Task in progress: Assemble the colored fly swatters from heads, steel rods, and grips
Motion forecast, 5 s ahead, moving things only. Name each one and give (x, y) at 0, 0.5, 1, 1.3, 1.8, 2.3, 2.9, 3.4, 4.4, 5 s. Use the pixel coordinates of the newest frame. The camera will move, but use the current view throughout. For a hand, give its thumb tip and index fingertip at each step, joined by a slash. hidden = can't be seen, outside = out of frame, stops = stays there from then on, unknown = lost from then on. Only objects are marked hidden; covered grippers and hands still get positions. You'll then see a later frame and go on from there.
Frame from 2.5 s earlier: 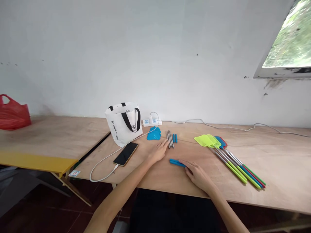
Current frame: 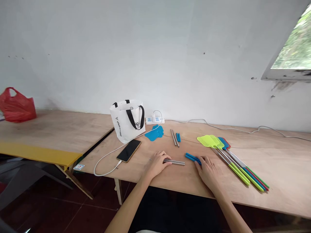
blue grip: (193, 157) (193, 158) (190, 159) (186, 161) (180, 160) (176, 153) (179, 159) (179, 158) (184, 156) (184, 155)
blue grip: (190, 159) (191, 160) (191, 163) (189, 167) (189, 167) (191, 169) (189, 165) (183, 166) (184, 160) (184, 161)
telescopic steel rod: (174, 161) (174, 161) (174, 159) (171, 159) (169, 159) (167, 157) (169, 160) (170, 159) (172, 154) (168, 152)
telescopic steel rod: (174, 163) (174, 162) (174, 161) (173, 161) (173, 161) (173, 160) (175, 164) (170, 165) (171, 158) (169, 157)
left hand: (172, 162)/(172, 161) (171, 162)/(172, 161) (170, 160)/(173, 159) (171, 160)/(174, 160) (172, 160)/(174, 159) (171, 160)/(169, 160) (174, 163)/(172, 164) (175, 165)/(174, 164) (166, 158)/(170, 157) (162, 157)/(161, 149)
right hand: (197, 162)/(195, 157) (198, 162)/(195, 160) (197, 161)/(193, 160) (193, 163)/(189, 162) (188, 165)/(187, 163) (188, 168)/(186, 167) (190, 166)/(186, 165) (185, 167)/(180, 163) (193, 166)/(186, 159) (193, 165)/(187, 158)

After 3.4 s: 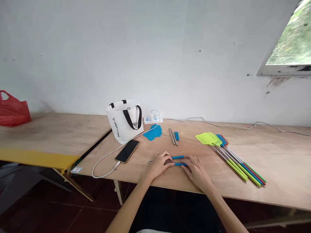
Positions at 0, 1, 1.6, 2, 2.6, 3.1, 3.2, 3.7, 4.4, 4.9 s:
blue grip: (181, 164) (182, 159) (183, 159) (183, 159) (184, 159) (185, 159) (184, 159) (184, 159) (184, 159) (187, 162)
telescopic steel rod: (169, 159) (171, 153) (167, 151) (166, 151) (166, 151) (166, 151) (166, 151) (166, 151) (167, 151) (169, 146)
telescopic steel rod: (169, 164) (170, 157) (167, 157) (166, 155) (167, 156) (167, 155) (167, 155) (167, 156) (168, 157) (172, 159)
left hand: (174, 164)/(173, 163) (165, 158)/(169, 156) (160, 157)/(160, 148) (154, 154)/(156, 151) (153, 155)/(156, 154) (153, 155)/(156, 155) (153, 155)/(156, 155) (157, 156)/(157, 156) (157, 157)/(158, 157) (162, 158)/(163, 157)
right hand: (183, 166)/(179, 162) (192, 164)/(185, 157) (192, 163)/(186, 157) (192, 163)/(188, 158) (193, 162)/(191, 158) (195, 162)/(194, 162) (195, 162)/(194, 163) (194, 161)/(193, 163) (189, 165)/(185, 158) (189, 163)/(183, 161)

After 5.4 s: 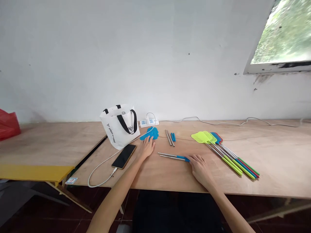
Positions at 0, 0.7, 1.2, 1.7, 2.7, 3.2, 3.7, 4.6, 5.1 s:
blue grip: (183, 157) (183, 157) (185, 158) (185, 158) (204, 168) (204, 166) (203, 164) (206, 164) (210, 168)
blue grip: (184, 159) (184, 159) (185, 160) (199, 165) (204, 171) (205, 172) (207, 176) stops
telescopic steel rod: (168, 154) (167, 155) (169, 157) (170, 157) (174, 158) (175, 159) (175, 155) (176, 157) (179, 162)
telescopic steel rod: (169, 157) (168, 158) (170, 159) (173, 163) (174, 160) (175, 160) (177, 164) stops
blue swatter head: (148, 136) (146, 142) (147, 154) (150, 158) (151, 147) (152, 147) (157, 150) (159, 152) (164, 157)
blue swatter head: (150, 135) (145, 144) (144, 156) (147, 162) stops
left hand: (154, 143)/(153, 138) (156, 142)/(152, 139) (156, 156)/(156, 149) (149, 165)/(145, 151) (153, 146)/(152, 150) (154, 146)/(153, 149) (159, 149)/(157, 150) (162, 152)/(158, 155) (168, 159)/(161, 164)
right hand: (193, 163)/(184, 157) (194, 164)/(184, 157) (197, 163)/(189, 158) (185, 163)/(180, 158) (183, 161)/(182, 163) (184, 160)/(185, 163) (183, 160)/(178, 156) (184, 161)/(178, 156) (181, 163)/(178, 163)

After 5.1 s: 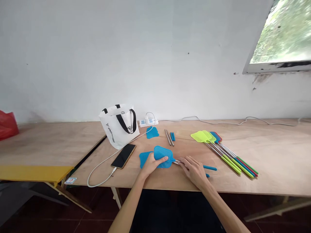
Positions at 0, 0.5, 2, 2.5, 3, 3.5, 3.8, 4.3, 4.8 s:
blue grip: (210, 168) (209, 169) (180, 150) stops
blue grip: (207, 175) (207, 175) (204, 172) (205, 171) (205, 171) (204, 169) (204, 169) (206, 170) (210, 170)
telescopic steel rod: (178, 161) (177, 162) (166, 149) stops
telescopic steel rod: (177, 164) hidden (172, 160) (172, 157) (172, 157) (172, 158) (172, 159) (172, 159) (175, 161)
blue swatter head: (163, 156) (163, 158) (148, 147) stops
blue swatter head: (146, 159) (146, 159) (148, 166) (147, 168) (145, 170) (152, 158) (152, 157) (153, 157) (157, 158)
left hand: (168, 158)/(161, 163) (169, 160)/(164, 165) (149, 167)/(143, 158) (149, 175)/(145, 159) (149, 171)/(145, 159) (153, 152)/(150, 146) (154, 151)/(151, 147) (156, 150)/(153, 147) (162, 151)/(158, 150)

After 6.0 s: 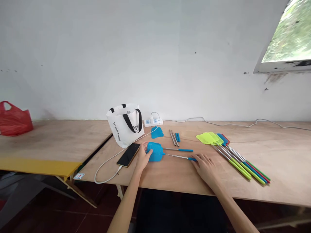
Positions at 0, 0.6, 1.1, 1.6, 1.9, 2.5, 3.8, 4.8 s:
left hand: (152, 149)/(149, 142) (154, 154)/(153, 149) (154, 149)/(149, 141) (156, 148)/(151, 142) (157, 148)/(153, 143) (153, 151)/(149, 144) (154, 153)/(154, 149) (155, 154)/(156, 149)
right hand: (194, 160)/(192, 156) (198, 159)/(196, 157) (196, 158)/(194, 157) (193, 162)/(192, 164) (192, 162)/(192, 164) (198, 159)/(191, 152) (199, 160)/(195, 153) (199, 160)/(194, 152)

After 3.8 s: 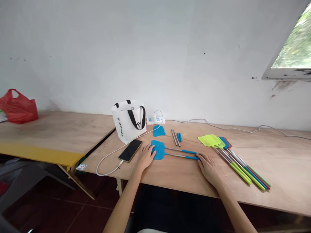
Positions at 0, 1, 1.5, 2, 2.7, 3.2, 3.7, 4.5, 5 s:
blue grip: (192, 158) (193, 158) (194, 159) (196, 159) (197, 161) (193, 165) (192, 165) (191, 166) hidden
telescopic steel rod: (176, 155) (177, 156) (178, 156) (181, 155) (182, 153) (180, 156) (177, 148) (178, 158) (175, 148)
blue swatter head: (157, 153) (158, 154) (158, 154) (160, 150) (162, 143) (156, 143) (135, 136) (156, 146) (124, 136)
left hand: (155, 151)/(155, 147) (155, 152)/(157, 147) (157, 152)/(158, 146) (159, 147)/(157, 139) (169, 149)/(171, 148) (174, 150)/(176, 153) (151, 138)/(153, 141) (176, 152)/(181, 159) (145, 136)/(148, 142)
right hand: (199, 161)/(195, 154) (199, 161)/(195, 153) (196, 161)/(194, 155) (194, 161)/(190, 158) (192, 160)/(187, 157) (187, 161)/(183, 162) (204, 156)/(201, 159) (184, 162)/(182, 163) (206, 156)/(204, 159)

